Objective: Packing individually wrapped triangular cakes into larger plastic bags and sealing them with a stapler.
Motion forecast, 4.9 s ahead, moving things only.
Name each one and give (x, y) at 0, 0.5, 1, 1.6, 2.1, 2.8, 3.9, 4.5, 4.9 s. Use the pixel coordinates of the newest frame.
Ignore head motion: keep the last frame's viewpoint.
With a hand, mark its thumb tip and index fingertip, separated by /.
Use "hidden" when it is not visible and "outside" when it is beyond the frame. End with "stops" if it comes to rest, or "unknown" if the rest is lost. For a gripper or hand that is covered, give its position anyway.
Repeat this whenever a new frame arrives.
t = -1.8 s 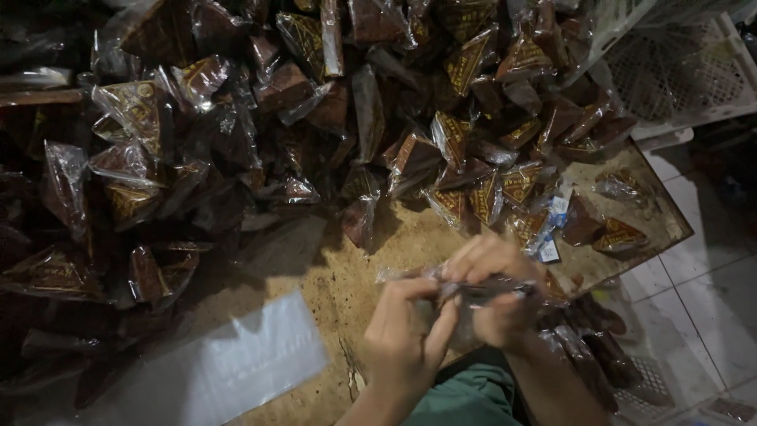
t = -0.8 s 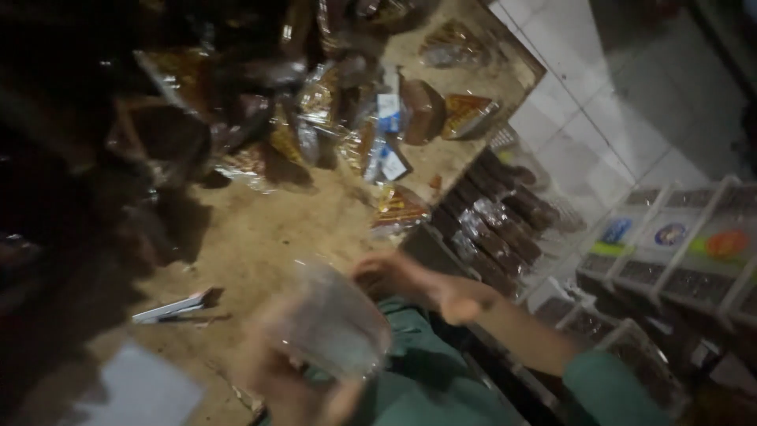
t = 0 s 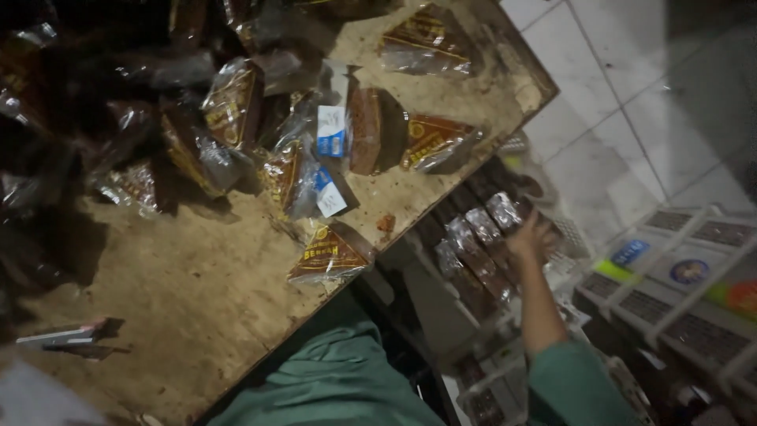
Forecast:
small metal stapler with pink tips: (65, 338) (65, 338) (8, 234) (91, 295) stops
clear plastic packing bag: hidden hidden outside (11, 383) outside outside outside outside outside
wrapped triangular brown cake: (69, 225) (69, 225) (69, 225) (70, 269) (104, 255) (68, 288) (178, 425) (126, 385) (127, 389)
wrapped triangular brown cake: hidden hidden hidden hidden hidden (38, 167) (38, 167) (38, 167) (118, 178)
right hand: (504, 239)/(535, 212) (83, 358)/(71, 303) (34, 228)/(46, 197) (12, 309)/(11, 266) (86, 306)/(58, 276) (92, 296)/outside outside/(124, 412) (117, 407)/(139, 372) (169, 169)/(110, 122)

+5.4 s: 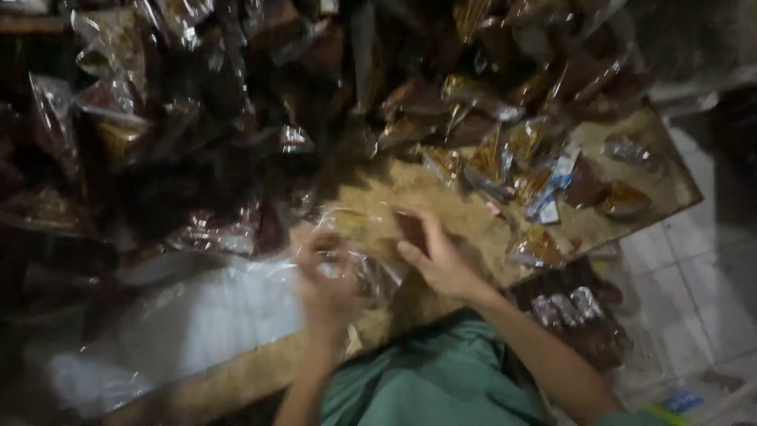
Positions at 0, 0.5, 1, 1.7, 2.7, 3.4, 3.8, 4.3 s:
clear plastic packing bag: (361, 272) (361, 282) (346, 271) (355, 272) (351, 274) (346, 279) (356, 285) (341, 279)
wrapped triangular brown cake: (360, 297) (360, 297) (360, 297) (360, 297) (328, 269) (305, 271) (315, 275) (308, 280)
wrapped triangular brown cake: (349, 225) (398, 289) (364, 277) (359, 269) (355, 268) (346, 271) (341, 273) (338, 270)
wrapped triangular brown cake: (408, 228) (422, 292) hidden hidden hidden hidden (366, 294) hidden
wrapped triangular brown cake: (444, 163) (444, 163) (444, 163) (444, 163) (400, 293) (392, 292) (391, 292) hidden
wrapped triangular brown cake: (405, 110) (405, 110) (405, 110) (405, 110) (405, 110) (405, 110) (397, 110) (424, 238)
left hand: (350, 254)/(311, 235) (403, 300)/(375, 263) (361, 302)/(348, 266) (294, 270)/(283, 244) (389, 310)/(390, 300) (372, 276)/(353, 266) (303, 184)/(290, 176) (418, 305)/(393, 272)
right hand: (392, 255)/(404, 221) (406, 307)/(408, 277) (387, 296)/(379, 269) (414, 216)/(416, 192) (423, 316)/(387, 283) (412, 283)/(400, 283) (387, 137)/(420, 99) (422, 251)/(447, 218)

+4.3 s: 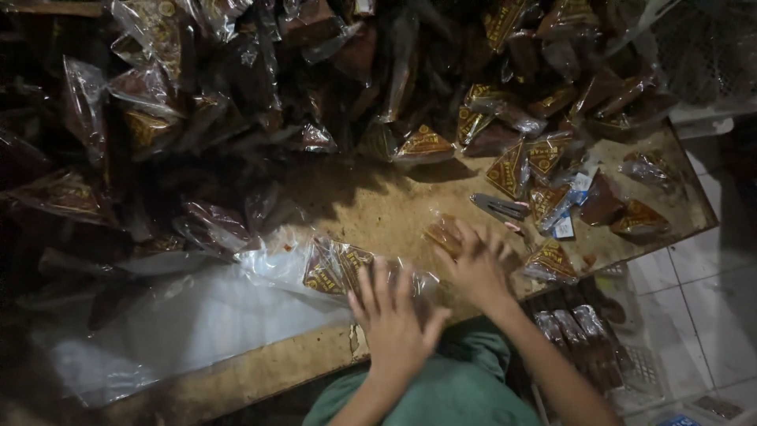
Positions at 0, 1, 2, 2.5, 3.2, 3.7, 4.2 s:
small metal stapler with pink tips: (500, 208) (500, 208) (500, 208) (500, 208) (491, 200) (463, 246) (416, 255)
clear plastic packing bag: (355, 272) (327, 247) (325, 219) (340, 242) (342, 240) (333, 243) (315, 246)
wrapped triangular brown cake: (322, 271) (285, 241) (280, 207) (286, 211) (287, 210) (284, 213) (267, 221)
wrapped triangular brown cake: (352, 263) (316, 237) (309, 202) (314, 209) (316, 208) (311, 206) (295, 213)
wrapped triangular brown cake: hidden hidden hidden (353, 243) (355, 240) (346, 242) (330, 247)
wrapped triangular brown cake: (447, 237) (386, 270) hidden hidden hidden hidden hidden
left hand: (432, 303)/(410, 269) (364, 281)/(373, 267) (404, 236)/(377, 200) (423, 287)/(427, 285) (422, 275)/(422, 275) (408, 281)/(405, 284) (391, 287)/(389, 286)
right hand: (438, 250)/(466, 218) (405, 276)/(392, 263) (387, 220)/(404, 212) (444, 278)/(448, 272) (487, 206)/(492, 195) (445, 227)/(448, 233) (416, 250)/(404, 258)

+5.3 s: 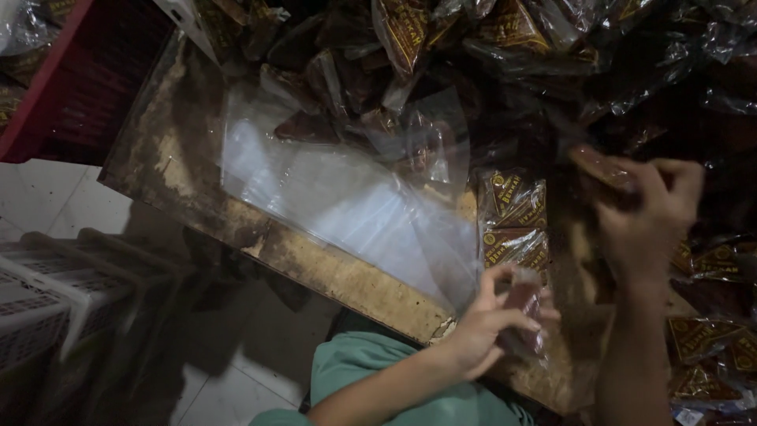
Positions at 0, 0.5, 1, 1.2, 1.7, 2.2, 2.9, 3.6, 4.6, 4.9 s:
clear plastic packing bag: (515, 231) (513, 226) (514, 238) (514, 245) (525, 250) (529, 268) outside outside (694, 399) (702, 377)
wrapped triangular brown cake: (499, 193) (498, 193) (499, 189) (501, 194) (499, 200) (496, 221) hidden hidden hidden hidden
wrapped triangular brown cake: (526, 205) (526, 207) (526, 202) (526, 211) (527, 215) (520, 233) hidden hidden hidden hidden
wrapped triangular brown cake: (499, 245) (499, 249) (499, 253) (499, 255) (512, 257) (513, 273) hidden hidden hidden hidden
wrapped triangular brown cake: (530, 251) (528, 254) (526, 256) (525, 264) (543, 260) (544, 282) hidden hidden hidden hidden
wrapped triangular brown cake: (603, 172) (529, 285) (584, 324) (548, 374) (541, 322) hidden hidden hidden hidden hidden
left hand: (534, 318)/(512, 268) (491, 273)/(511, 262) (515, 335)/(523, 327) (502, 323)/(506, 325) (558, 346)/(551, 336) (571, 385)/(581, 346) outside/(716, 409) outside outside/(735, 413) (751, 414)/(719, 401)
right hand: (610, 187)/(621, 155) (521, 300)/(533, 261) (562, 327)/(622, 311) (548, 391)/(539, 341) (547, 337)/(541, 325) (584, 356)/(554, 336) outside outside (701, 342)/(670, 344) (640, 281)/(629, 271)

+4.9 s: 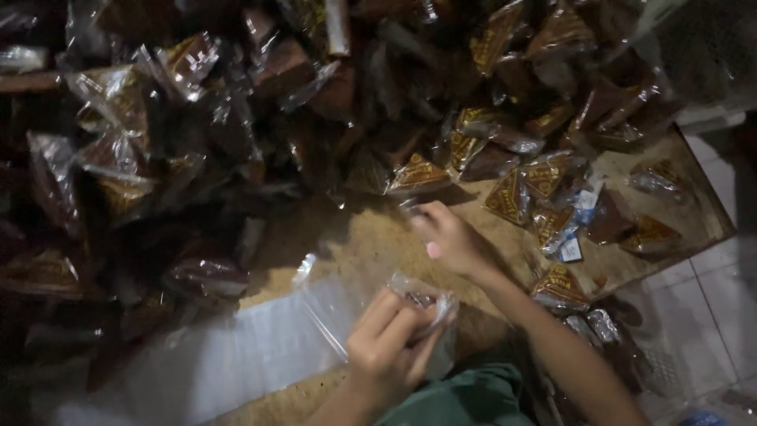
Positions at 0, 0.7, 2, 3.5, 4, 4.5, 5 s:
small metal stapler with pink tips: (420, 222) (523, 298) (455, 222) (455, 222) (469, 218) hidden hidden
clear plastic packing bag: (420, 310) (451, 308) (648, 356) (631, 349) stops
clear plastic packing bag: hidden hidden hidden (285, 307) (300, 244) (312, 243) (308, 249)
wrapped triangular brown cake: (418, 174) (418, 174) (418, 174) (418, 174) (418, 174) (439, 170) (416, 236)
left hand: (454, 314)/(436, 320) (477, 333)/(480, 309) (417, 314)/(398, 308) (211, 291)/(217, 302) (360, 283)/(346, 252) (373, 257)/(358, 257) (374, 268)/(358, 275)
right hand: (421, 219)/(415, 215) (562, 311)/(503, 295) (618, 363)/(658, 362) (385, 338)/(382, 320) (471, 228)/(472, 209) (420, 174)/(437, 157) (402, 209)/(392, 148)

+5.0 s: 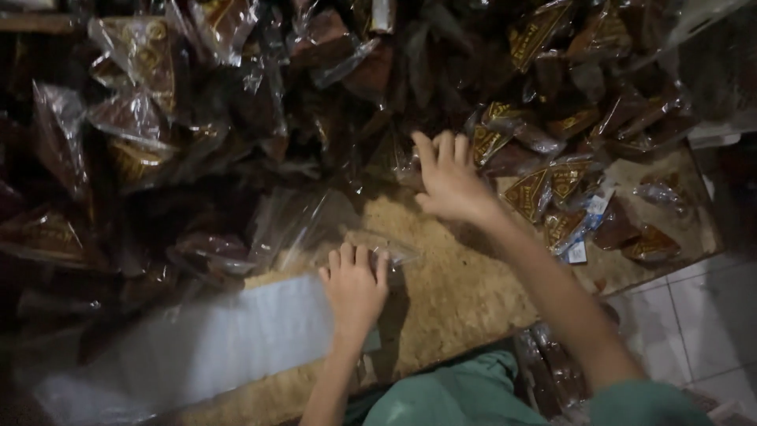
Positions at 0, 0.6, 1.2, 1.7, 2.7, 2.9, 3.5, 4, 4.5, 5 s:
clear plastic packing bag: (319, 231) (336, 249) (350, 266) (342, 251) (375, 258) (363, 250) (366, 264) (383, 272) (385, 271) (393, 279)
wrapped triangular brown cake: (437, 234) (409, 311) (408, 311) (409, 300) (410, 277) (393, 278) (397, 285) (407, 287) (401, 282) (404, 288)
wrapped triangular brown cake: hidden (433, 176) (433, 176) (433, 176) (438, 284) (476, 252) (474, 279) (437, 286) (434, 288) (431, 290)
wrapped triangular brown cake: (390, 157) (390, 157) (390, 157) (390, 157) (433, 293) (467, 272) (463, 297) (428, 296) (425, 301) (422, 306)
left hand: (386, 255)/(368, 261) (382, 314)/(380, 303) (393, 322)/(388, 314) (424, 257)/(398, 248) (449, 322)/(423, 260) (428, 320)/(408, 258) (433, 302)/(405, 255) (445, 338)/(421, 270) (397, 304)/(399, 254) (439, 324)/(411, 265)
right hand: (419, 198)/(415, 134) (421, 315)/(394, 275) (419, 309)/(398, 270) (433, 225)/(428, 204) (425, 296)/(434, 269) (467, 297)/(472, 257) (466, 316)/(480, 273) (421, 308)/(432, 279) (442, 353)/(415, 317) (417, 313)/(432, 264)

